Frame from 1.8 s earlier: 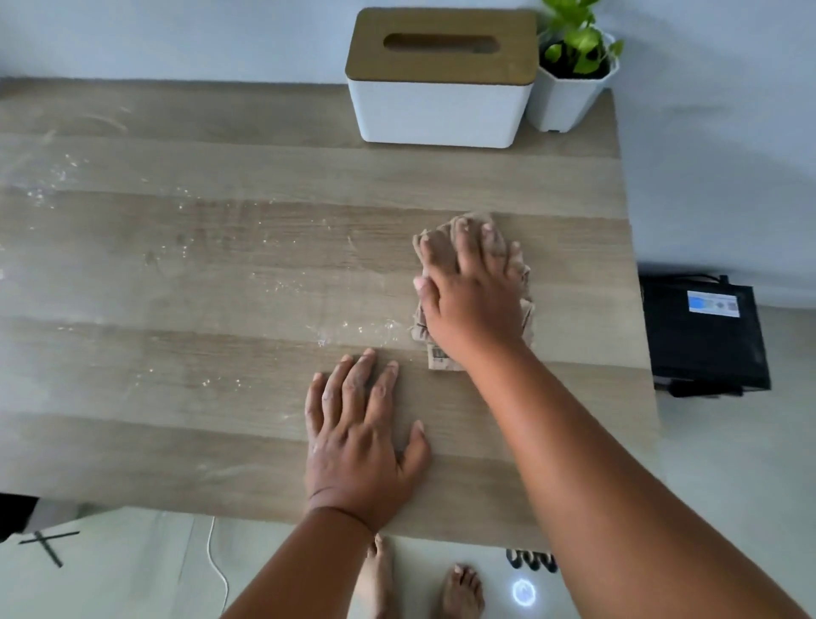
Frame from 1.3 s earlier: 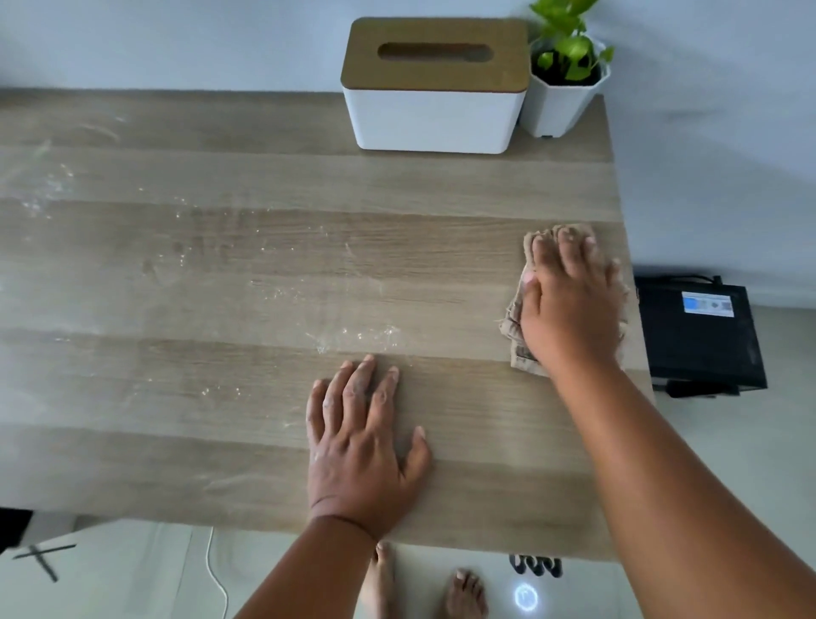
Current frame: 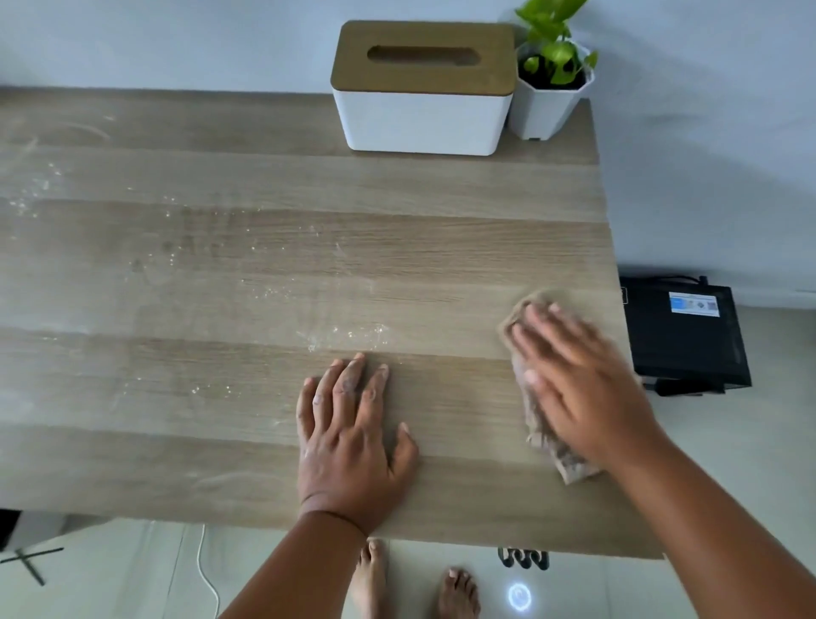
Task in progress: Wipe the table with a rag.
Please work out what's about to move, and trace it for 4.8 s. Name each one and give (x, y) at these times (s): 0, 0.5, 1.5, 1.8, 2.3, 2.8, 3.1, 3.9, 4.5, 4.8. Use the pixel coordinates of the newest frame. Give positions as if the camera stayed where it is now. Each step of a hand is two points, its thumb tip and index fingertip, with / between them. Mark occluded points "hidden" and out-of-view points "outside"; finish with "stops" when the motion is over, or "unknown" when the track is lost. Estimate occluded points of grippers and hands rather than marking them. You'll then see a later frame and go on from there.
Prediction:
beige cloth rag: (561, 387) (453, 408) (468, 435) (468, 435) (481, 438) (399, 460) (319, 425) (278, 380) (285, 405) (344, 318)
left hand: (400, 427)/(378, 371) (383, 428)/(377, 372) (382, 429)/(378, 372) (383, 428)/(379, 373) (477, 430)/(448, 364) (471, 490)/(435, 416) (401, 427)/(326, 352) (326, 369)/(295, 311) (330, 426)/(331, 351) (388, 315)/(366, 256)
right hand: (533, 367)/(520, 324) (417, 398)/(406, 351) (489, 440)/(488, 392) (573, 430)/(559, 391) (570, 434)/(559, 394) (543, 435)/(557, 397) (500, 376)/(508, 337) (478, 319)/(504, 283) (486, 319)/(505, 285) (488, 319)/(509, 284)

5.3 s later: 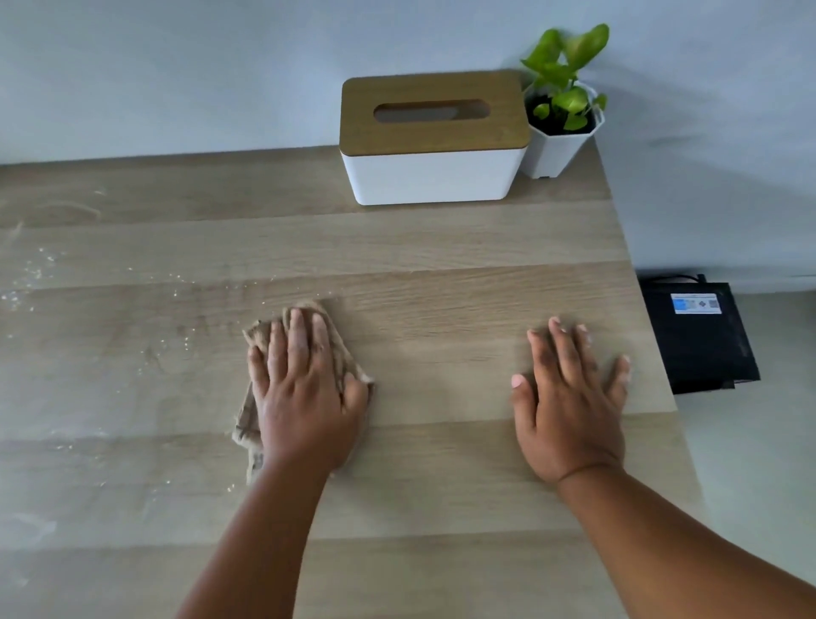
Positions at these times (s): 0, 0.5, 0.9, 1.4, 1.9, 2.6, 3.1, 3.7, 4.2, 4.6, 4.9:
beige cloth rag: (302, 389) (382, 375) (356, 316) (348, 382) (346, 303) (263, 348) (303, 397) (382, 358) (327, 326) (409, 360) (397, 459)
left hand: (351, 378)/(312, 321) (428, 394)/(435, 330) (404, 299)/(366, 249) (400, 394)/(402, 331) (395, 287)/(360, 239) (309, 336)/(277, 291) (353, 407)/(344, 341) (431, 373)/(424, 310) (378, 311)/(345, 260) (464, 364)/(460, 310) (450, 465)/(447, 405)
right hand: (525, 376)/(539, 332) (523, 377)/(539, 335) (526, 377)/(540, 333) (523, 379)/(538, 337) (525, 377)/(540, 335) (523, 378)/(537, 334) (525, 377)/(538, 335) (525, 379)/(539, 335) (524, 379)/(538, 336) (528, 378)/(536, 336) (509, 385)/(527, 337)

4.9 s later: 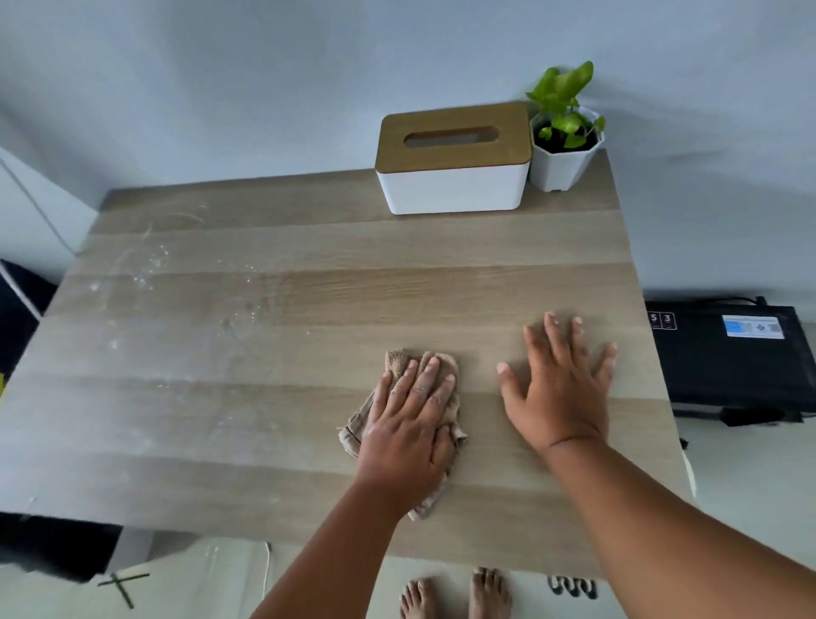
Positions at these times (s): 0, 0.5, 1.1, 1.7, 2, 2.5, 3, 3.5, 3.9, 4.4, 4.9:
beige cloth rag: (407, 428) (320, 507) (235, 466) (241, 470) (254, 378) (240, 411) (280, 348) (254, 322) (309, 360) (249, 296) (244, 334)
left hand: (446, 428)/(448, 378) (363, 515)/(364, 460) (284, 436)/(250, 395) (284, 472)/(288, 420) (310, 356)/(272, 325) (288, 399)/(278, 358) (333, 344)/(310, 301) (296, 293)/(263, 273) (351, 368)/(353, 327) (280, 270)/(259, 252) (288, 334)/(281, 296)
right hand: (503, 365)/(526, 327) (456, 399)/(462, 373) (403, 370)/(418, 332) (394, 368)/(421, 329) stops

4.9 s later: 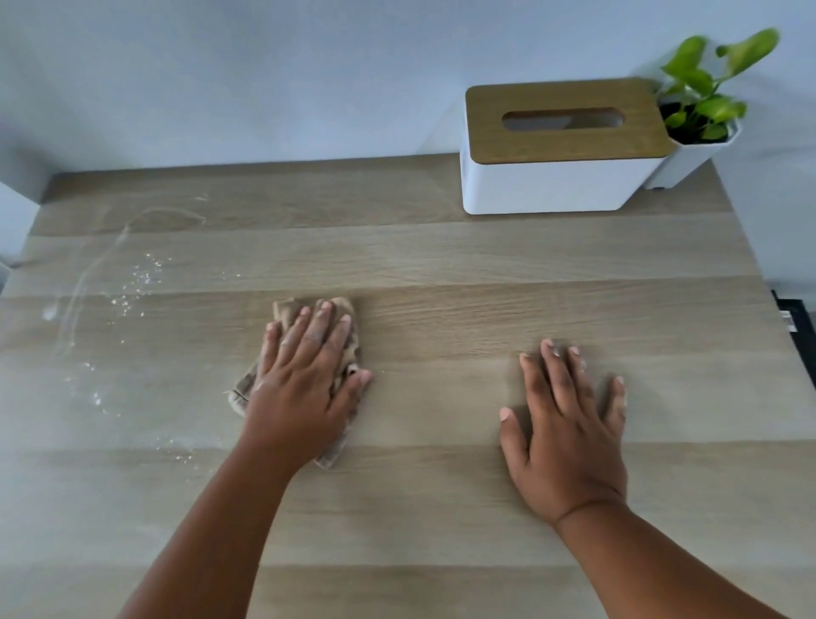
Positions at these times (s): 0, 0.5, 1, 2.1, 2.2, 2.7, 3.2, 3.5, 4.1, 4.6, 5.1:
beige cloth rag: (301, 376) (350, 228) (330, 343) (372, 438) (377, 485) outside outside outside (137, 551) (186, 557) (174, 514)
left hand: (362, 374)/(340, 322) (407, 208)/(372, 178) (384, 329)/(350, 286) (430, 432)/(413, 372) (434, 478)/(417, 413) (378, 609)/(349, 525) outside/(172, 572) (206, 589)/(106, 557) (189, 494)/(126, 461) (257, 547)/(233, 476) (260, 493)/(208, 424)
right hand: (510, 413)/(530, 360) (511, 415)/(532, 362) (510, 416)/(532, 361) (509, 412)/(528, 356) (507, 413)/(528, 356) (473, 454)/(483, 414) (343, 477)/(363, 423) (309, 471)/(356, 406) (311, 476)/(358, 411) (308, 473)/(357, 407) (318, 468)/(355, 406)

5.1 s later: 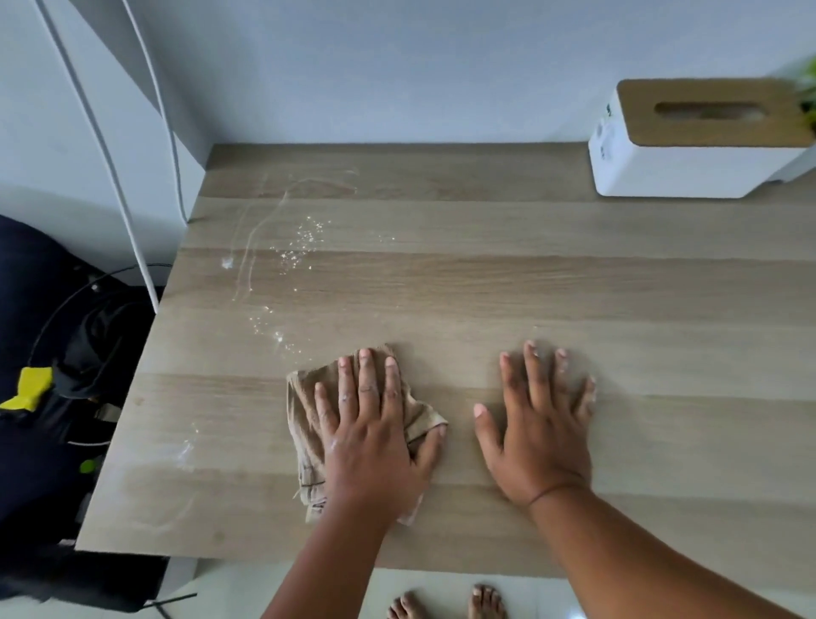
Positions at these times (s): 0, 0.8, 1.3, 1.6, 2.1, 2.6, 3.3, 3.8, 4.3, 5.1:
beige cloth rag: (362, 437) (372, 412) (347, 462) (394, 372) (380, 460) (181, 489) (226, 506) (217, 390) (241, 492) (321, 462)
left hand: (436, 424)/(383, 363) (434, 403)/(408, 347) (406, 466)/(408, 409) (449, 373)/(438, 322) (435, 465)/(434, 410) (253, 444)/(197, 408) (290, 491)/(273, 433) (276, 359)/(237, 322) (298, 467)/(266, 416) (380, 454)/(364, 394)
right hand: (481, 408)/(509, 358) (496, 407)/(511, 361) (501, 413)/(511, 361) (501, 413)/(513, 361) (500, 410)/(511, 361) (480, 407)/(513, 359) stops

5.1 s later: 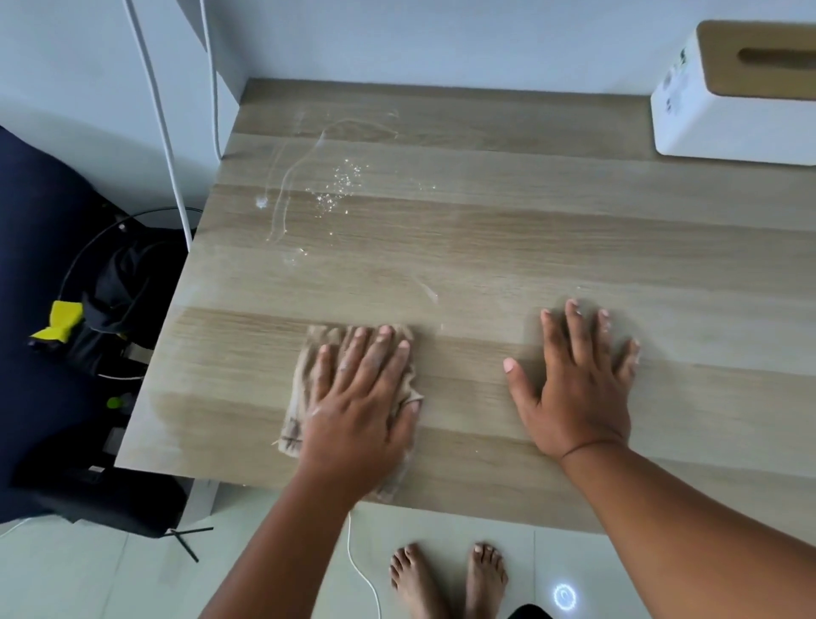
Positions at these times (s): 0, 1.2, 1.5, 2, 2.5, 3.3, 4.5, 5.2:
beige cloth rag: (351, 406) (397, 332) (432, 440) (307, 351) (382, 273) (426, 168) (353, 342) (259, 226)
left hand: (410, 403)/(396, 343) (457, 331)/(443, 275) (495, 458)/(493, 393) (368, 336)/(341, 284) (437, 262)/(414, 212) (481, 155)/(457, 117) (409, 336)/(395, 286) (305, 203)/(272, 167)
right hand: (512, 361)/(550, 315) (541, 357)/(552, 317) (544, 356)/(551, 317) (526, 361)/(551, 317) (517, 330)/(542, 287) (508, 285)/(532, 244) (488, 273)/(496, 247) (449, 250)/(479, 221)

